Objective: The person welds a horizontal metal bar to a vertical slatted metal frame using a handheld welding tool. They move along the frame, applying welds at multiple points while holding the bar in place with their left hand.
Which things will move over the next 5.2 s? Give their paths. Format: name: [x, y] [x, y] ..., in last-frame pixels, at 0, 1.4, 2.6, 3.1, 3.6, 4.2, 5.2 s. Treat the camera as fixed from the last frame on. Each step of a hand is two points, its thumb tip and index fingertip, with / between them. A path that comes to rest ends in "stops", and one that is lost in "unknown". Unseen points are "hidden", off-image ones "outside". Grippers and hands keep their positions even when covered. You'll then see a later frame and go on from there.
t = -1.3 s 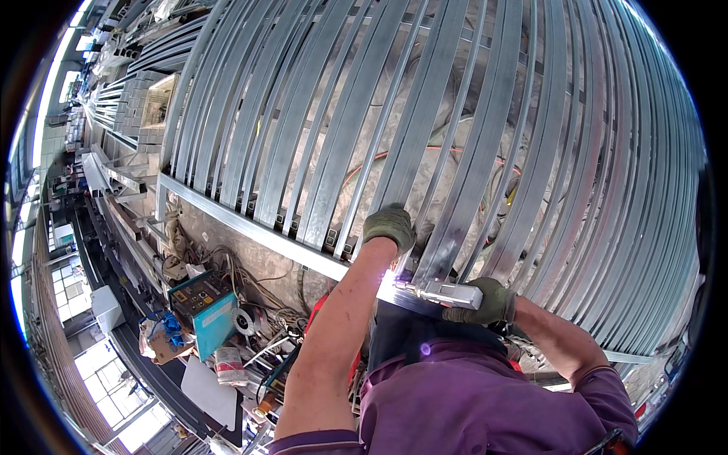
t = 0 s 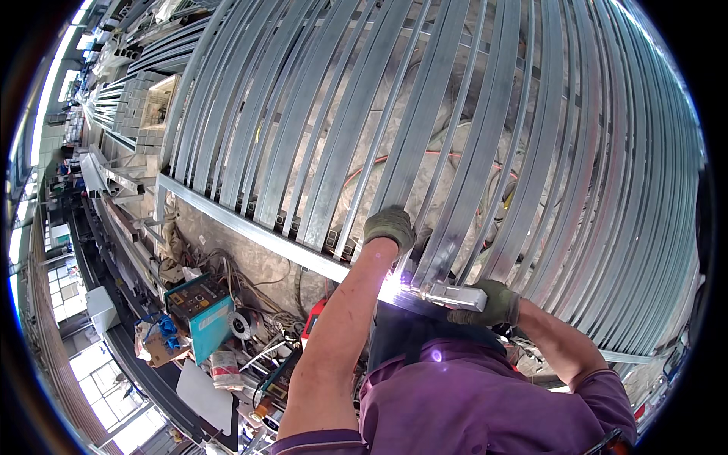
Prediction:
silver handheld laser welding gun: [456, 297] [437, 295] [424, 311] [433, 274] [426, 277] stops
left hand: [414, 233]/[400, 224] [387, 219]/[369, 210] [421, 242]/[365, 202] [305, 212]/[283, 203] [305, 228]/[276, 221] stops
right hand: [453, 323]/[456, 304] [425, 325]/[432, 302] [417, 331]/[424, 313] [423, 302]/[423, 280] [417, 305]/[423, 289] [413, 306]/[425, 289] [416, 310]/[429, 284]

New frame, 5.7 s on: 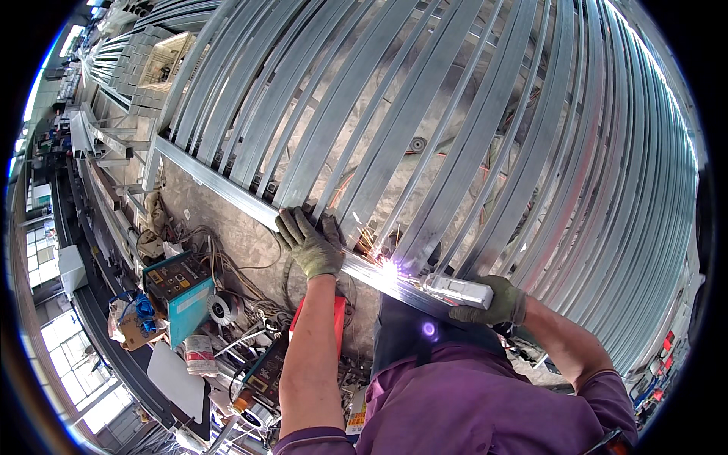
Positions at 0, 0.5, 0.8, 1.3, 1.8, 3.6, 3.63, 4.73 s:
silver handheld laser welding gun: [463, 292] [465, 293] [467, 294] [469, 294] [472, 295] [477, 302] [478, 303] [436, 307]
left hand: [328, 219]/[295, 208] [328, 219]/[295, 207] [327, 219]/[295, 207] [327, 219]/[294, 207] [327, 218]/[294, 207] [325, 219]/[293, 207] [326, 219]/[293, 207] [398, 212]/[380, 215]
right hand: [455, 319]/[459, 297] [457, 319]/[460, 299] [458, 320]/[459, 298] [462, 322]/[464, 301] [464, 322]/[470, 307] [472, 330]/[475, 307] [473, 330]/[476, 308] [426, 332]/[432, 312]

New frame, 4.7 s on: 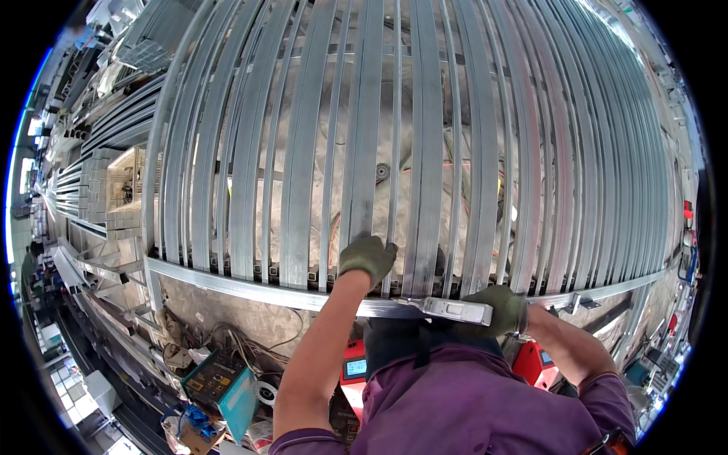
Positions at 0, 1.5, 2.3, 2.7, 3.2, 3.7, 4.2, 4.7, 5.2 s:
silver handheld laser welding gun: [460, 311] [445, 295] [449, 297] [452, 298] [465, 306] [422, 307] [411, 289] [406, 290] [405, 285]
left hand: [391, 245]/[377, 254] [395, 237]/[379, 245] [394, 236]/[376, 250] [394, 237]/[377, 249] [372, 224]/[355, 227] [366, 238]/[343, 234] stops
right hand: [461, 335]/[459, 316] [449, 323]/[452, 300] [451, 323]/[453, 301] [453, 324]/[457, 302] [459, 334]/[457, 310] [420, 334]/[421, 314] [409, 319]/[414, 298] [406, 319]/[412, 301] [407, 315]/[413, 293]

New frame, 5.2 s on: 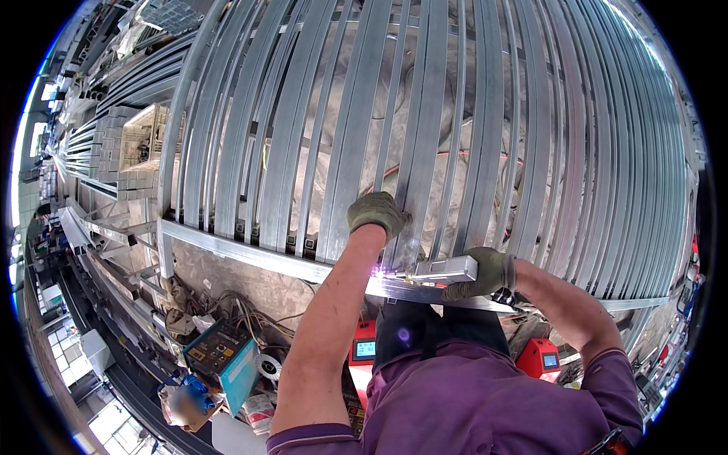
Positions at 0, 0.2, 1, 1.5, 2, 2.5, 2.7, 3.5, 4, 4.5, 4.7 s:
silver handheld laser welding gun: [447, 271] [447, 271] [450, 272] [453, 272] [457, 273] [459, 273] [461, 273] [465, 275] [468, 274] stops
left hand: [412, 218]/[383, 213] [412, 218]/[383, 213] [412, 217]/[384, 212] [412, 217]/[383, 213] [412, 217]/[382, 215] [410, 216]/[381, 214] [411, 216]/[382, 213] [408, 218]/[383, 197] [406, 216]/[387, 178] stops
right hand: [449, 302]/[452, 280] [449, 301]/[452, 279] [451, 303]/[459, 279] [456, 300]/[463, 279] [459, 301]/[464, 278] [461, 303]/[467, 278] [464, 303]/[467, 278] [467, 303]/[471, 280] [469, 303]/[476, 282] stops

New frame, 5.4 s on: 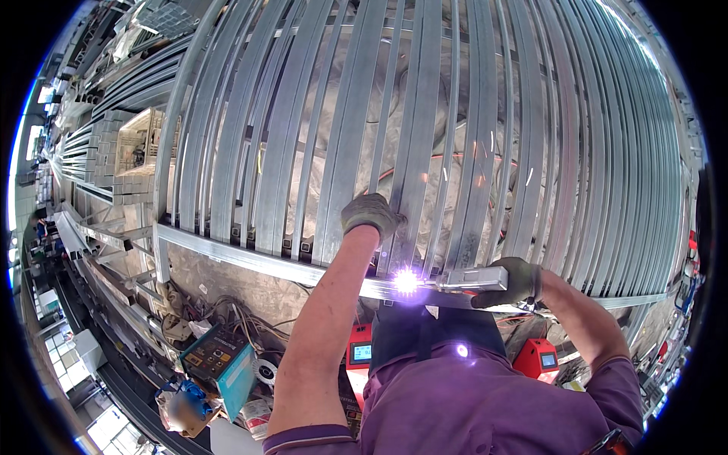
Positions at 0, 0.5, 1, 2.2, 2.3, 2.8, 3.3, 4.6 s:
silver handheld laser welding gun: [477, 279] [478, 287] [475, 292] [447, 284] [447, 284] [449, 284] [452, 286] [430, 269]
left hand: [405, 218]/[376, 214] [404, 221]/[385, 176] [404, 221]/[383, 179] [412, 221]/[382, 213] [412, 221]/[382, 214] [411, 220]/[382, 214] [410, 219]/[381, 216] [380, 219]/[365, 219]
right hand: [478, 307]/[482, 289] [479, 315]/[484, 295] [479, 320]/[480, 295] [449, 309]/[451, 291] [449, 311]/[451, 290] [452, 309]/[452, 292] [454, 310]/[454, 293] [430, 303]/[432, 282]

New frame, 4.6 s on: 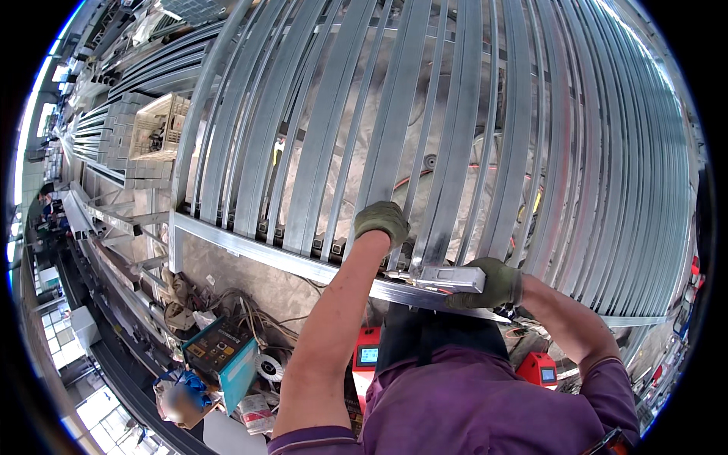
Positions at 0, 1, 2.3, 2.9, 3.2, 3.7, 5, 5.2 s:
silver handheld laser welding gun: [454, 278] [452, 282] [457, 283] [456, 284] [458, 285] [460, 285] [422, 267] [425, 260]
left hand: [407, 224]/[392, 223] [406, 224]/[392, 225] [303, 244]/[261, 242] [308, 245]/[260, 241] [309, 244]/[260, 240] [309, 243]/[261, 240] [267, 227]/[244, 232] [268, 227]/[245, 232]
right hand: [453, 310]/[454, 289] [454, 310]/[454, 287] [456, 309]/[460, 290] [457, 310]/[459, 292] [458, 312]/[460, 291] [459, 310]/[461, 290] [416, 296]/[418, 279] [418, 289]/[416, 271]

